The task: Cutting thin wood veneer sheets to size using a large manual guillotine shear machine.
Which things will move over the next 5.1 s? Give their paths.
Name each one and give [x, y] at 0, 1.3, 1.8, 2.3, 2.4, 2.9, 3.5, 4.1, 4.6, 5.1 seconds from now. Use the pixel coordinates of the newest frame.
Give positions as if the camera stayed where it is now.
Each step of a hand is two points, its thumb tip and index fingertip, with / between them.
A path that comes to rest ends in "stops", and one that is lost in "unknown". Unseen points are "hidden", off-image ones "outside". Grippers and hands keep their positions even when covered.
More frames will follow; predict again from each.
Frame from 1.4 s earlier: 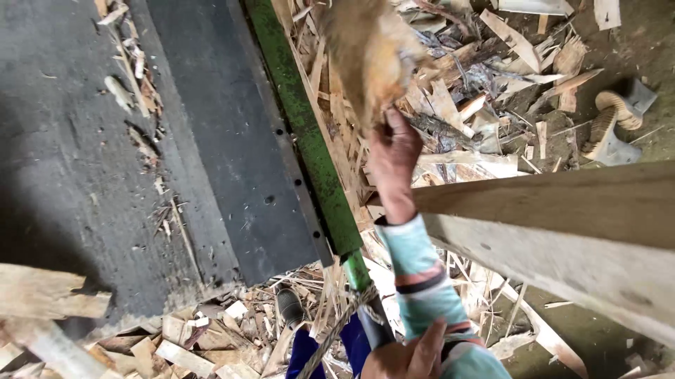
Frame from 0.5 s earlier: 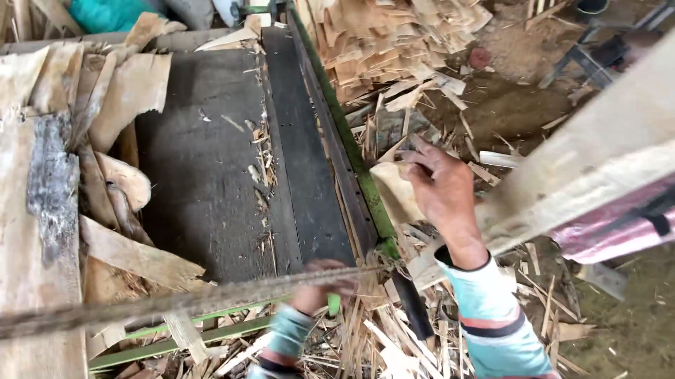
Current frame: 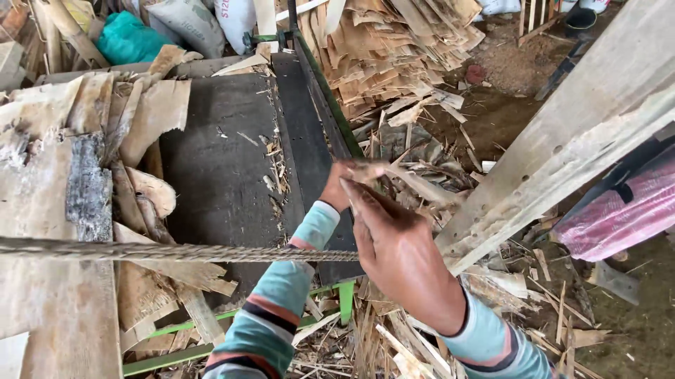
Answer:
green guillotine blade arm with black handle: [332, 121] [371, 150] [364, 162] [365, 172] [366, 172] [368, 174] [359, 163] [361, 158] [360, 160] [362, 171]
long veneer plank: hidden [252, 201] [239, 208] [227, 241] [229, 235] [237, 238] [219, 230] [301, 254] [294, 258] [276, 245]
left hand: [377, 171]/[382, 164] [260, 231]/[256, 232] [283, 225]/[281, 226] [277, 241]/[273, 247] [278, 241]/[273, 248] [279, 242]/[281, 249] [264, 246]/[266, 247] [275, 283]/[262, 268] [321, 324]/[308, 292] [228, 323]/[225, 298]
right hand: [359, 221]/[348, 177] [454, 292]/[448, 289] [412, 284]/[414, 269] [406, 287]/[416, 275] [402, 284]/[416, 271] [406, 281]/[426, 256] [403, 278]/[416, 274] [409, 282]/[422, 276] [407, 284]/[421, 285] [407, 286]/[419, 282]

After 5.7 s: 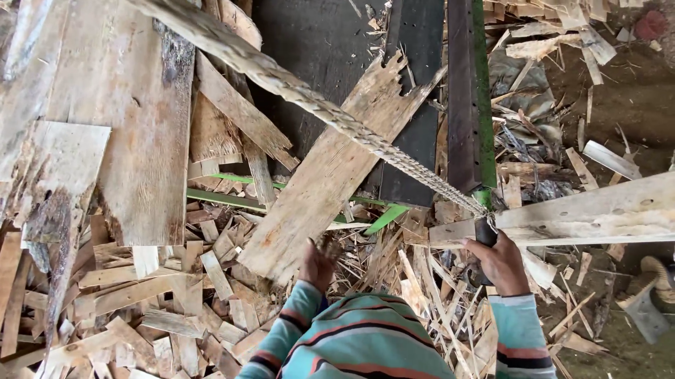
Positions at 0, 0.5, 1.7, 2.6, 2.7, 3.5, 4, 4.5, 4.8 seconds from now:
green guillotine blade arm with black handle: [469, 100] [476, 104] [451, 117] [464, 102] [468, 95] [476, 96] [473, 90] [472, 97] [466, 97]
long veneer plank: [332, 174] [236, 180] [322, 119] [335, 190] [338, 185] [391, 138] [404, 126] [411, 117] [413, 101]
left hand: [313, 243]/[328, 235] [229, 223]/[237, 224] [287, 125]/[285, 127] [316, 162]/[302, 151] [310, 204]/[290, 186] [355, 220]/[361, 217] [390, 181]/[382, 170] [393, 171]/[380, 158] [397, 153]/[386, 146]
right hand: [465, 243]/[475, 245] [470, 245]/[476, 240] [437, 252]/[446, 251] [464, 239]/[464, 241] [469, 232]/[466, 237] [469, 235]/[475, 227] [465, 242]/[484, 217] [465, 237]/[487, 217] [459, 236]/[479, 220]

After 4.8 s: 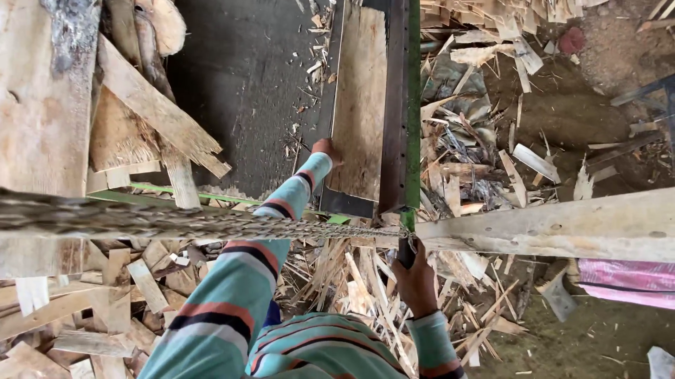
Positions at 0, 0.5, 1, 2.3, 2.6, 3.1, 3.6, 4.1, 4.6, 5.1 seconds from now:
green guillotine blade arm with black handle: [403, 111] [405, 112] [396, 115] [396, 103] [395, 110] [413, 106] [414, 136] [425, 134] [423, 141] [359, 72]
long veneer plank: [359, 105] [361, 112] [358, 112] [267, 186] [256, 192] [215, 174] [262, 127] [267, 142] [247, 142] [234, 214]
left hand: [342, 160]/[331, 151] [341, 162]/[332, 151] [340, 169]/[328, 158] [198, 244]/[188, 226] [255, 265]/[272, 266] [188, 210]/[187, 210] [204, 126]/[204, 122] [205, 143]/[206, 142] [176, 153]/[182, 152] [154, 213]/[161, 212]
right hand: [393, 259]/[415, 240] [405, 259]/[427, 237] [371, 274]/[392, 257] [402, 265]/[416, 251] [401, 272]/[421, 255] [404, 259]/[420, 240] [403, 262]/[420, 247] [417, 268]/[436, 260] [402, 285]/[412, 281] [348, 280]/[354, 268]

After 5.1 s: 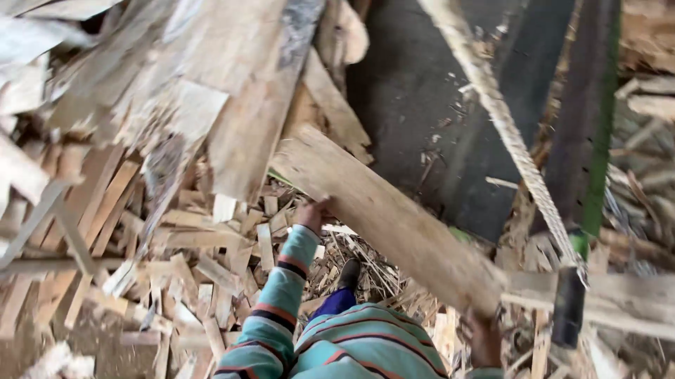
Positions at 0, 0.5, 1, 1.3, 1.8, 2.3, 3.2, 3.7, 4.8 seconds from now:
long veneer plank: [385, 219] [374, 203] hidden hidden hidden hidden hidden hidden hidden
narrow curved veneer strip: [335, 105] [335, 105] [335, 105] [335, 105] [335, 105] [335, 105] [363, 147] hidden hidden
ragged veneer piece with dark pointed tail: [174, 137] [174, 137] [174, 137] [174, 137] [174, 137] [174, 137] [174, 137] [204, 141] [79, 116]
left hand: [327, 198]/[329, 199] [331, 184]/[332, 178] [226, 168]/[213, 160] [249, 194]/[243, 180] [247, 191]/[221, 176] [236, 192]/[222, 181] [245, 187]/[243, 188] [208, 181]/[190, 170] [128, 171]/[140, 164]

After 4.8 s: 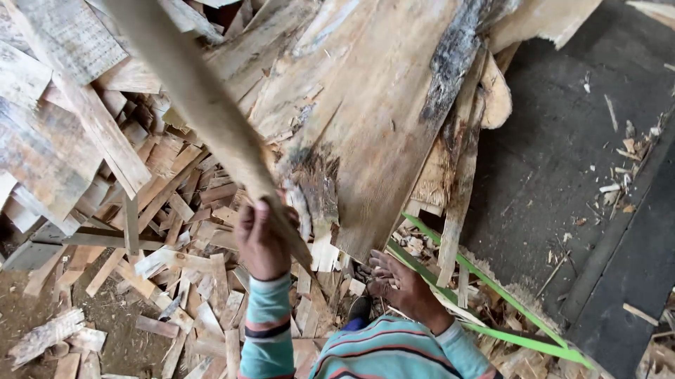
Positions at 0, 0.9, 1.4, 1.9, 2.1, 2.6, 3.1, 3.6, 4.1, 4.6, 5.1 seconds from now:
ragged veneer piece with dark pointed tail: [206, 116] outside hidden hidden hidden hidden hidden hidden hidden hidden hidden
dark bark fragment: [314, 184] [314, 184] [321, 199] [379, 216] [414, 220] hidden hidden hidden hidden hidden hidden
wide veneer sheet with gray bark patch: [388, 111] [388, 111] [388, 111] [388, 111] [388, 111] [397, 113] [407, 106] [437, 154] [555, 185] [584, 268] [616, 273]
left hand: [254, 201]/[264, 192] [482, 264]/[487, 226] [311, 224]/[287, 211] [350, 238]/[348, 229] [384, 242]/[380, 232] [288, 186]/[274, 179] [308, 185]/[317, 177] [334, 255]/[336, 248] [402, 269]/[403, 267] [419, 288]/[418, 276] [422, 291]/[419, 283]
right hand: [371, 285]/[372, 251] [554, 281]/[561, 274] [466, 265]/[464, 253] [414, 255]/[409, 253] [444, 247]/[434, 235] [600, 252]/[581, 238] [398, 257]/[410, 250] [473, 266]/[471, 251] [520, 357]/[521, 345] outside/[531, 372] outside/[552, 373]

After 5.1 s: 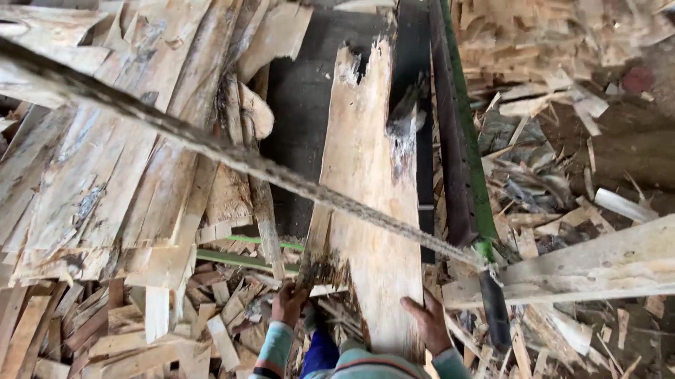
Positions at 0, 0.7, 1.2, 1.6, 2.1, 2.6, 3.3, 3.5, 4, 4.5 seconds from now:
wide veneer sheet with gray bark patch: [367, 189] [371, 177] [382, 166] [373, 179] [364, 169] [363, 180] [356, 168] [364, 170] [367, 177] [383, 184]
left hand: [304, 287]/[303, 282] [286, 260]/[280, 255] [304, 273]/[304, 267] [296, 280]/[293, 277] [294, 278]/[293, 281] [302, 269]/[299, 263] [308, 254]/[330, 250] [307, 266]/[320, 270] [318, 293]/[319, 282] [329, 293]/[330, 275]
right hand: [405, 296]/[405, 280] [382, 291]/[379, 280] [397, 281]/[408, 268] [406, 285]/[413, 271] [396, 281]/[398, 271] [398, 286]/[401, 268] [307, 287]/[323, 254] [371, 278]/[383, 262] [432, 293]/[427, 295] [453, 304]/[450, 300]

